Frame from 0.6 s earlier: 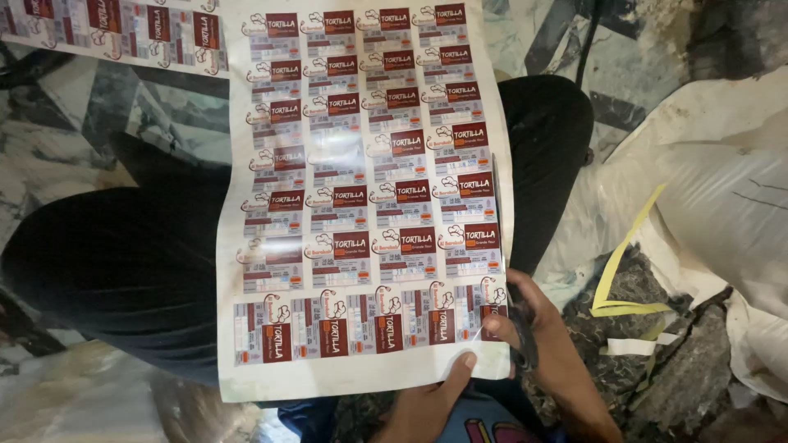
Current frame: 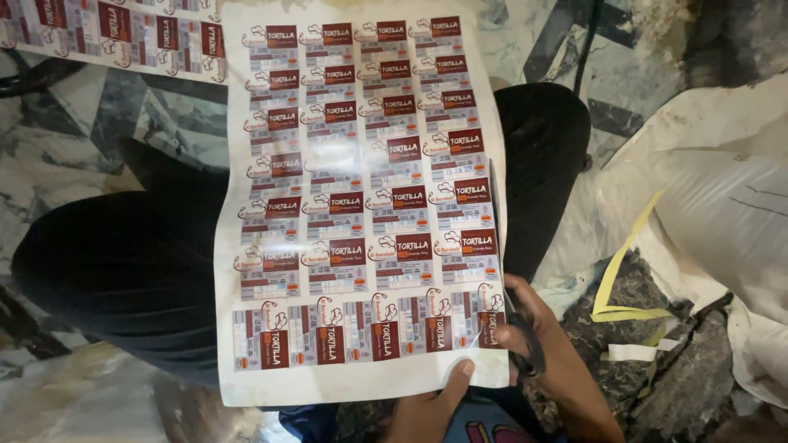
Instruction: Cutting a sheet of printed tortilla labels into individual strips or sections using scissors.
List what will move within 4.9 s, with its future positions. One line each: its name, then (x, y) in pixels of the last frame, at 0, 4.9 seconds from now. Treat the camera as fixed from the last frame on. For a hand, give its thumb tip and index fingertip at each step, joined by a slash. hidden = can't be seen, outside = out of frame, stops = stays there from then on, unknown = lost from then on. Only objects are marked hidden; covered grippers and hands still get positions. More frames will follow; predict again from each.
black-handled scissors: (513, 302) (567, 157)
right hand: (495, 328)/(487, 284) (538, 181)/(533, 146)

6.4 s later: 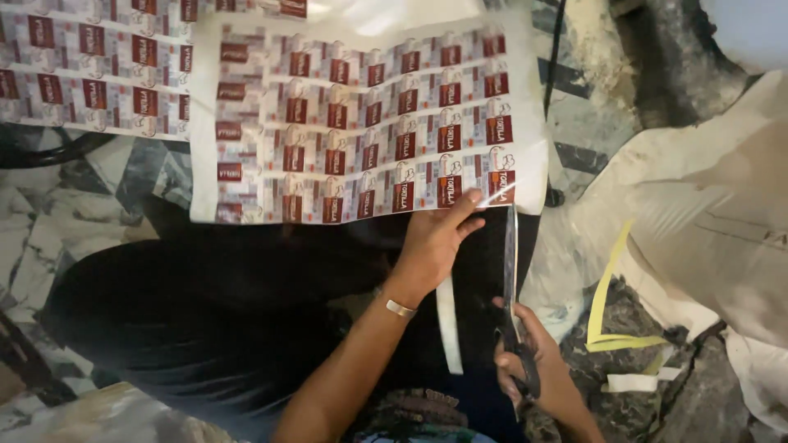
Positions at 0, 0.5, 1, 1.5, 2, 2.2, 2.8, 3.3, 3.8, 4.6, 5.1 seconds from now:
sheet of printed tortilla labels: (369, 123) (373, 145) (371, 147) (373, 149) (386, 160) (387, 164) (396, 174) (407, 187) (408, 193) (423, 206) (421, 210)
black-handled scissors: (511, 314) (504, 293) (504, 288) (500, 305) (506, 305) (506, 307) (515, 307) (524, 305) (528, 304) (552, 280) (550, 276)
left hand: (469, 199)/(468, 186) (470, 217)/(481, 211) (469, 222)/(479, 217) (484, 231)/(477, 219) (491, 255)/(486, 245) (492, 257)/(487, 248) (495, 280)/(492, 265) (500, 303)/(499, 289) (504, 311)/(503, 303) (507, 336)/(503, 317) (507, 340)/(502, 321)
right hand: (496, 352)/(496, 300) (483, 338)/(491, 280) (484, 329)/(490, 276) (476, 340)/(487, 295) (484, 333)/(492, 289) (481, 335)/(491, 292) (491, 328)/(499, 290) (503, 316)/(506, 285) (507, 308)/(511, 281) (530, 280)/(532, 255) (529, 274)/(532, 250)

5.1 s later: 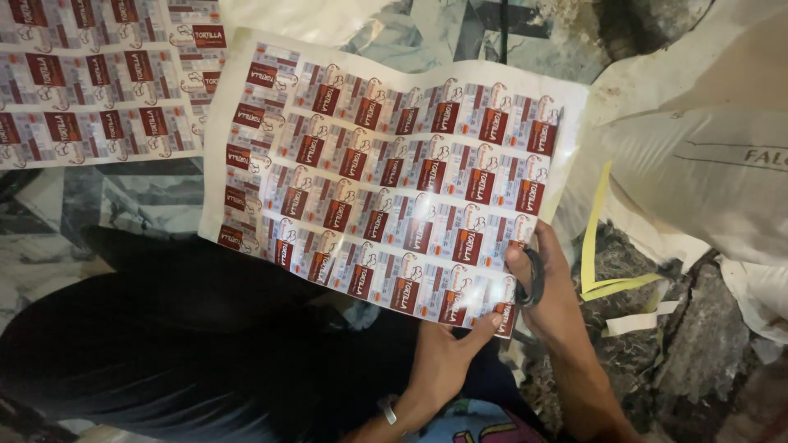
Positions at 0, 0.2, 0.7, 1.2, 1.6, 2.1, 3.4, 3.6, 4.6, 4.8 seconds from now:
sheet of printed tortilla labels: (388, 191) (390, 196) (410, 153) (246, 92) (294, 73) (300, 123) (310, 153) (310, 152) (314, 161) (316, 165)
black-handled scissors: (536, 244) (543, 233) (554, 208) (469, 291) (463, 294) (479, 313) (475, 290) (475, 290) (474, 300) (476, 302)
left hand: (497, 319)/(490, 298) (498, 327)/(490, 302) (428, 284)/(417, 239) (174, 342)/(176, 245) (388, 182)/(403, 173) (430, 206)/(428, 190) (439, 225)/(436, 210) (438, 227)/(434, 212) (439, 240)/(429, 226) (439, 247)/(432, 233)
right hand: (513, 247)/(515, 215) (520, 240)/(519, 210) (538, 243)/(533, 203) (455, 332)/(452, 276) (448, 337)/(447, 283) (468, 372)/(465, 301) (461, 338)/(457, 275) (462, 340)/(458, 279) (460, 343)/(460, 289) (462, 345)/(461, 290)

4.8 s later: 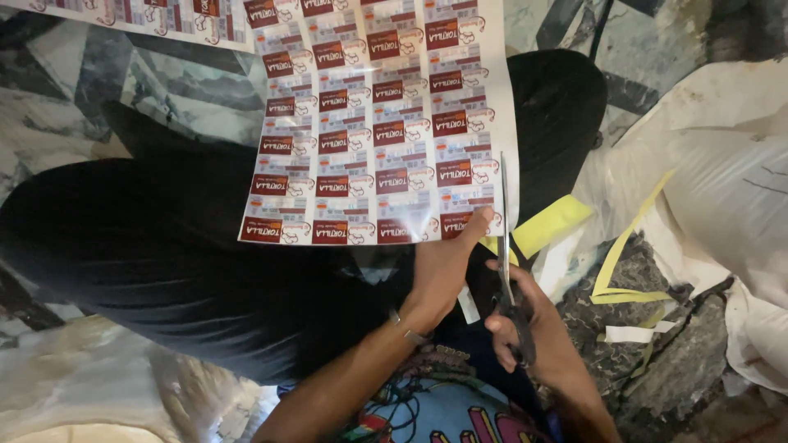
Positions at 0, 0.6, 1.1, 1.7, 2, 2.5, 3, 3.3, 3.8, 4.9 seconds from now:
sheet of printed tortilla labels: (379, 96) (382, 115) (387, 138) (393, 152) (399, 159) (403, 161) (404, 164) (409, 176) (409, 193) (411, 207)
black-handled scissors: (506, 281) (506, 281) (511, 288) (516, 286) (522, 277) (523, 269) (527, 267) (534, 252) (535, 242) (540, 223)
left hand: (488, 215)/(480, 200) (488, 247)/(482, 234) (492, 281)/(491, 273) (491, 309)/(489, 306) (493, 327)/(495, 328) (494, 339)/(501, 334) (500, 339)/(500, 327) (508, 348)/(504, 325) (509, 362)/(497, 328) (509, 373)/(497, 339)
right hand: (486, 319)/(490, 265) (485, 311)/(492, 260) (485, 305)/(491, 257) (486, 301)/(492, 258) (489, 298)/(496, 252) (490, 297)/(502, 251) (495, 292)/(507, 248) (503, 274)/(506, 232) (507, 268)/(507, 228) (509, 239)/(509, 208)

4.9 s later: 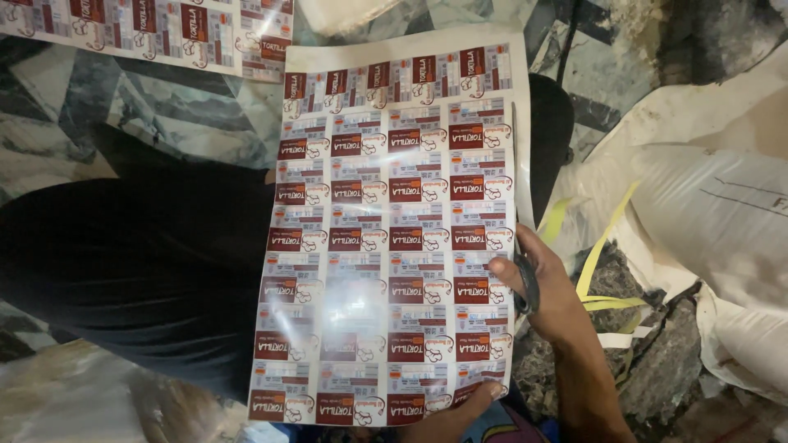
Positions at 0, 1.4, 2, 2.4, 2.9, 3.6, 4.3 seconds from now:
sheet of printed tortilla labels: (392, 225) (393, 224) (396, 228) (402, 230) (414, 228) (294, 43) (317, 62)
black-handled scissors: (520, 244) (521, 215) (528, 205) (531, 199) (546, 180) (590, 186) (467, 297)
left hand: (494, 389)/(481, 354) (489, 395)/(475, 362) (490, 395)/(476, 366) (490, 395)/(476, 362) (491, 399)/(477, 366) (358, 276)/(357, 237) (433, 166)/(441, 166)
right hand: (491, 261)/(489, 227) (500, 231)/(491, 200) (507, 219)/(497, 184) (510, 209)/(501, 178) (522, 193)/(513, 163) (546, 237)/(559, 175) (444, 335)/(444, 289)

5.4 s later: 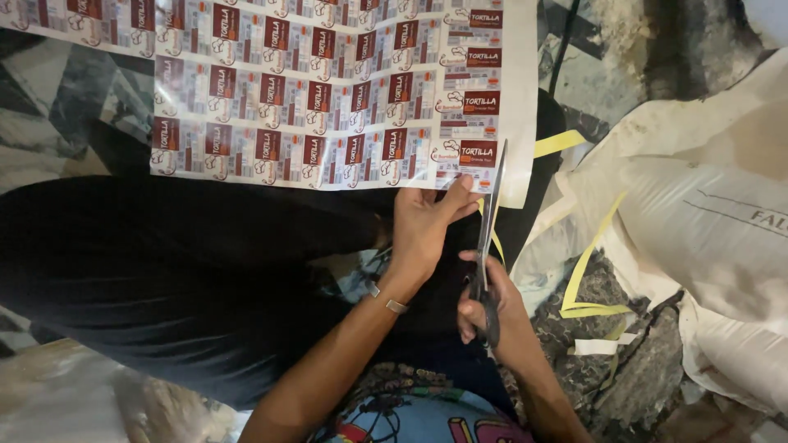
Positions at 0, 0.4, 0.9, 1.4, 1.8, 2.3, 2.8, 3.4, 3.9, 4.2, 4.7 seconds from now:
sheet of printed tortilla labels: (339, 86) (341, 88) (343, 89) (344, 91) (348, 91) (366, 104) (377, 115) (386, 126) (381, 129) (381, 135) (377, 143)
black-handled scissors: (481, 265) (480, 262) (483, 261) (481, 267) (484, 268) (500, 258) (508, 253) (514, 263) (522, 260) (526, 254) (528, 246)
left hand: (464, 180)/(465, 170) (467, 182)/(465, 168) (467, 183)/(468, 171) (468, 186)/(469, 175) (471, 192)/(473, 183) (483, 216)/(483, 198) (485, 232)/(486, 216) (493, 254)/(493, 239) (494, 260)/(495, 250) (492, 271)/(495, 262) (492, 281)/(493, 266)
right hand: (458, 303)/(462, 258) (458, 300)/(463, 254) (458, 298)/(462, 253) (455, 298)/(461, 262) (459, 298)/(463, 263) (474, 284)/(478, 254) (482, 280)/(483, 249) (490, 275)/(490, 247) (492, 268)/(493, 237) (494, 269)/(494, 239) (501, 261)/(498, 235)

